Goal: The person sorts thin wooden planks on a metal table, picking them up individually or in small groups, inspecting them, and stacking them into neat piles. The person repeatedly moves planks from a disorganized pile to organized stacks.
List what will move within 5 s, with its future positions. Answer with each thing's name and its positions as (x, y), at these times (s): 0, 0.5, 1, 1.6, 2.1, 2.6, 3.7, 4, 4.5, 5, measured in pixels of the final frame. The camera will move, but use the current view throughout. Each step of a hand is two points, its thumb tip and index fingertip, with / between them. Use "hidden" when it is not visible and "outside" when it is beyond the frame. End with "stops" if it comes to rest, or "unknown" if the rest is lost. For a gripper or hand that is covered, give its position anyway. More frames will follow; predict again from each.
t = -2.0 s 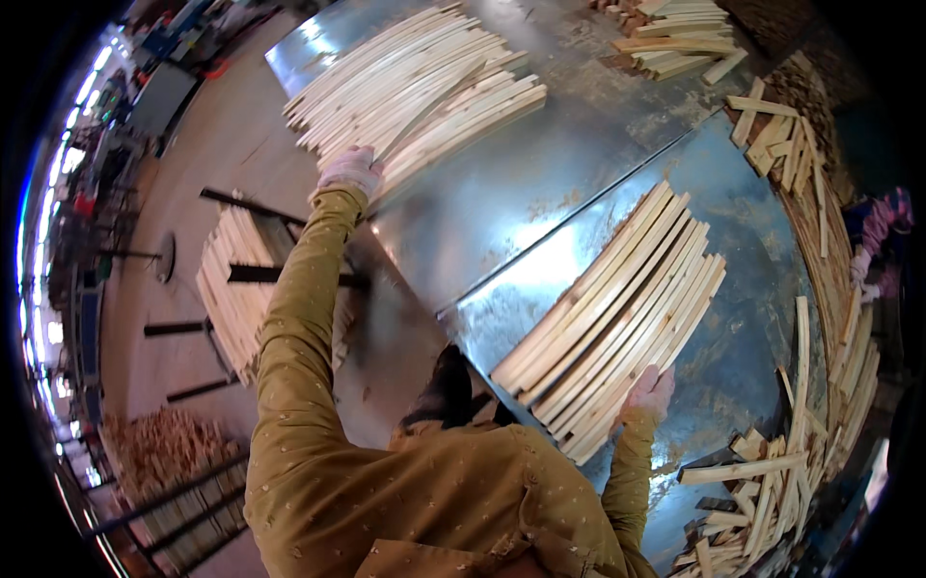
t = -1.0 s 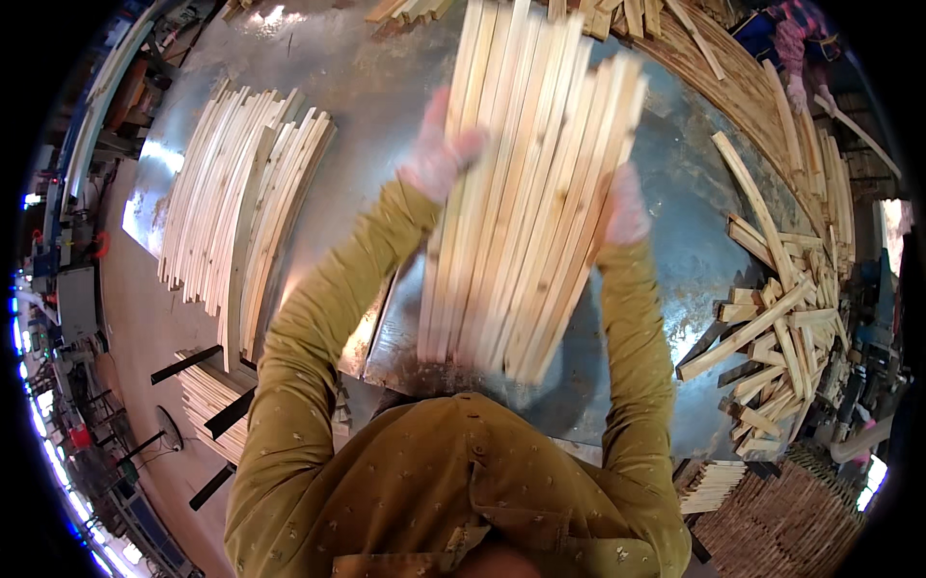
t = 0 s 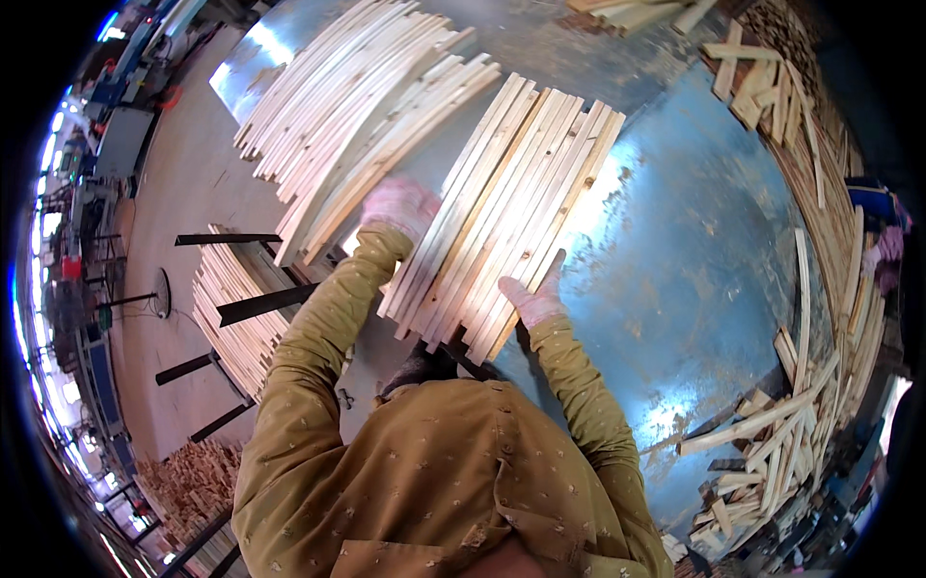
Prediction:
bundle of wooden planks: (499, 214) (444, 190) (383, 156) (379, 147) stops
pale flat wooden plank: (354, 140) (365, 126) (264, 190) (290, 218) (237, 241) (271, 267) (402, 349) (467, 325) (477, 314) (507, 199)
orange-toned wooden plank: hidden hidden (384, 143) (425, 156) (341, 163) (460, 166) (537, 277) (546, 337) (652, 329) (727, 391)
tan wooden plank: hidden hidden hidden hidden hidden hidden (532, 269) (459, 294) (448, 257) (456, 197)
left hand: (428, 201)/(413, 177) (350, 159)/(337, 148) (262, 214)/(278, 214) (298, 240)/(305, 231) (236, 235)/(248, 226) (292, 283)/(297, 271) (443, 328)/(482, 314) (467, 327)/(487, 311) (406, 355)/(411, 340) (472, 268)/(471, 255)
right hand: (501, 281)/(559, 253) (442, 241)/(507, 214) (392, 208)/(440, 176) (454, 54)/(463, 33) (448, 40)/(447, 42) (439, 135)/(472, 150) (522, 318)/(530, 277) (542, 382)/(523, 351) (630, 384)/(636, 363) (548, 235)/(555, 221)

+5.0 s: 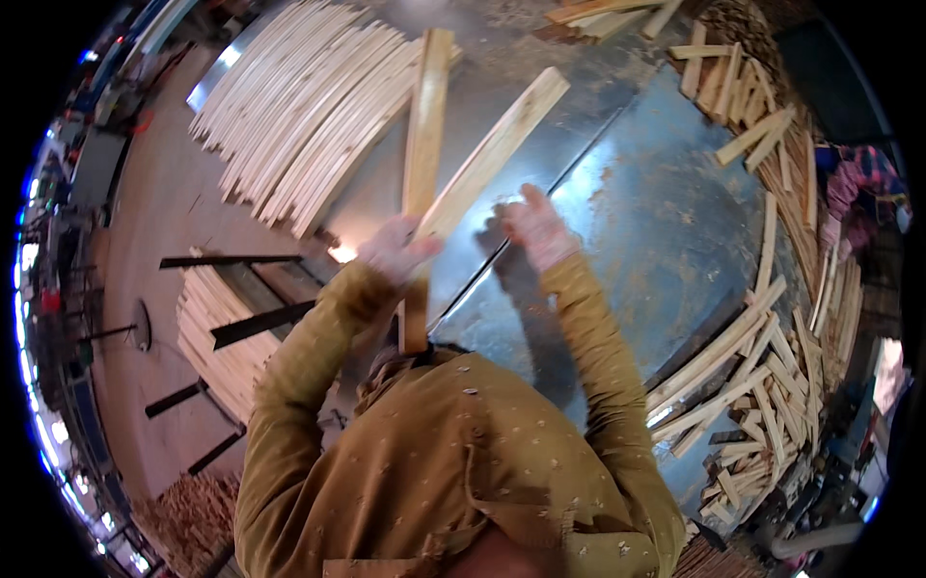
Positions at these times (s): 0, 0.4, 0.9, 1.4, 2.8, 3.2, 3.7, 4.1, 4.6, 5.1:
pale flat wooden plank: (470, 176) (454, 218) (203, 233) (207, 382) hidden hidden hidden hidden hidden hidden
tan wooden plank: (420, 181) (425, 202) (191, 224) (205, 371) hidden hidden hidden hidden hidden hidden
thin pale wooden plank: hidden hidden hidden hidden (699, 413) (682, 367) (673, 340) (659, 320) (686, 327) (678, 324)
thin pale wooden plank: hidden hidden hidden hidden (674, 415) (687, 382) (665, 338) (650, 317) (671, 318) (661, 313)
thin pale wooden plank: hidden hidden hidden hidden hidden (721, 346) (691, 339) (645, 316) (662, 315) (655, 310)
thin pale wooden plank: hidden hidden hidden hidden (775, 467) (775, 467) (775, 467) (767, 426) (678, 337) (650, 315)
thin pale wooden plank: hidden hidden hidden hidden hidden hidden (791, 369) (791, 369) (791, 369) (743, 282)
left hand: (441, 248)/(440, 238) (432, 281)/(410, 234) (278, 327)/(239, 287) (232, 391)/(225, 396) (629, 383)/(624, 403) (606, 382)/(601, 355) (590, 355)/(585, 337) (560, 360)/(559, 327) (572, 371)/(550, 322) (529, 363)/(515, 308)
right hand: (514, 212)/(520, 198) (438, 221)/(461, 193) (201, 286)/(210, 202) (223, 346)/(216, 318) (616, 440)/(599, 421) (609, 406)/(608, 397) (593, 357)/(628, 344) (710, 386)/(726, 406) (561, 362)/(576, 342) (674, 253)/(700, 259)

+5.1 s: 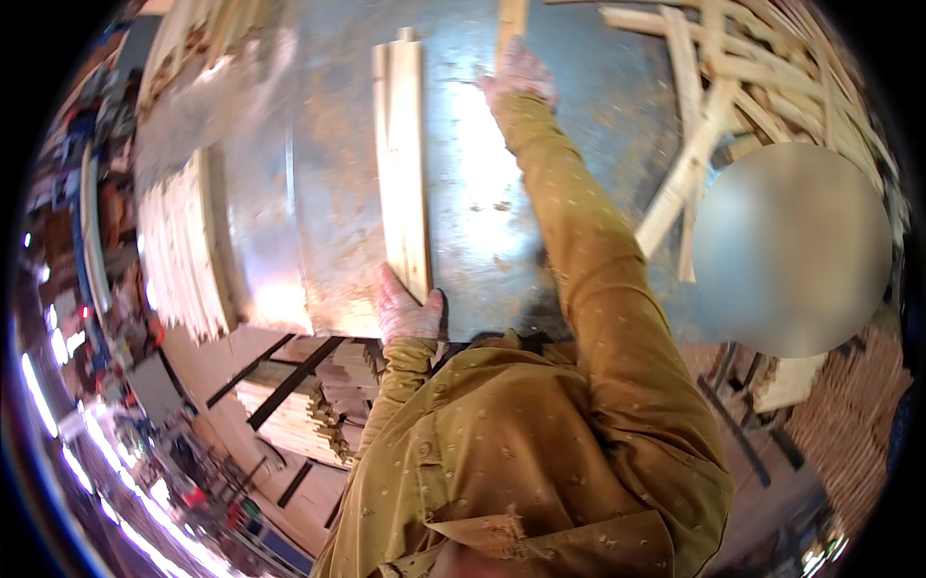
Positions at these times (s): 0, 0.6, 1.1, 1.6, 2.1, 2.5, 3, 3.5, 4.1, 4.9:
thin pale wooden plank: (511, 26) (420, 189) (420, 198) (420, 198) hidden hidden hidden hidden hidden hidden
thin pale wooden plank: (687, 166) (686, 178) (540, 205) (436, 179) (397, 171) (338, 205) (324, 221) (324, 221) (324, 221) hidden
thin pale wooden plank: (690, 123) (690, 123) (643, 105) (452, 174) (414, 165) (350, 200) (334, 220) (334, 220) (334, 220) hidden
thin pale wooden plank: hidden hidden outside outside outside (434, 90) (433, 154) (356, 195) (356, 216) (356, 216)
thin pale wooden plank: hidden hidden outside outside outside (599, 221) (599, 221) (599, 221) (590, 196) (362, 119)
knotty wooden plank: hidden hidden (699, 34) (699, 34) (699, 34) (699, 34) (699, 34) (624, 127) (512, 162) (274, 252)
left hand: (436, 294)/(376, 263) (430, 275)/(369, 244) (559, 246)/(549, 229) (470, 268)/(425, 252) (437, 282)/(360, 274) (403, 289)/(339, 287) (377, 270)/(315, 266) (439, 258)/(385, 215) (505, 265)/(497, 250) (389, 337)/(389, 317)
right hand: (480, 77)/(523, 51) (643, 185)/(700, 170) (655, 181)/(690, 163) (475, 202)/(472, 173) (485, 53)/(515, 28) (510, 92)/(561, 85) (449, 204)/(452, 202) (597, 193)/(571, 149) (578, 170)/(643, 155) (384, 188)/(387, 174)

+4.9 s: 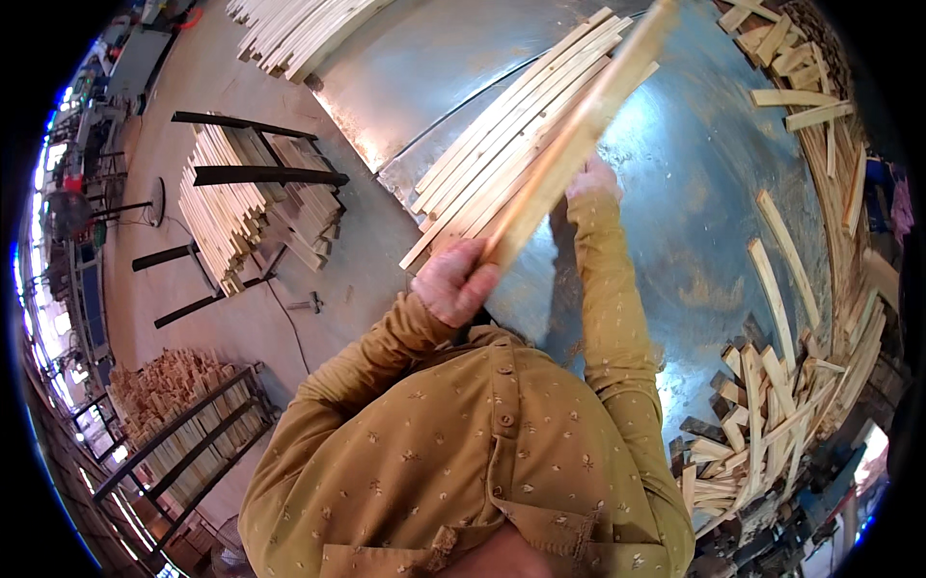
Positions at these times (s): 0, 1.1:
left hand: (498, 274)/(502, 255) (715, 250)/(722, 203)
right hand: (571, 161)/(576, 153) (708, 250)/(725, 231)

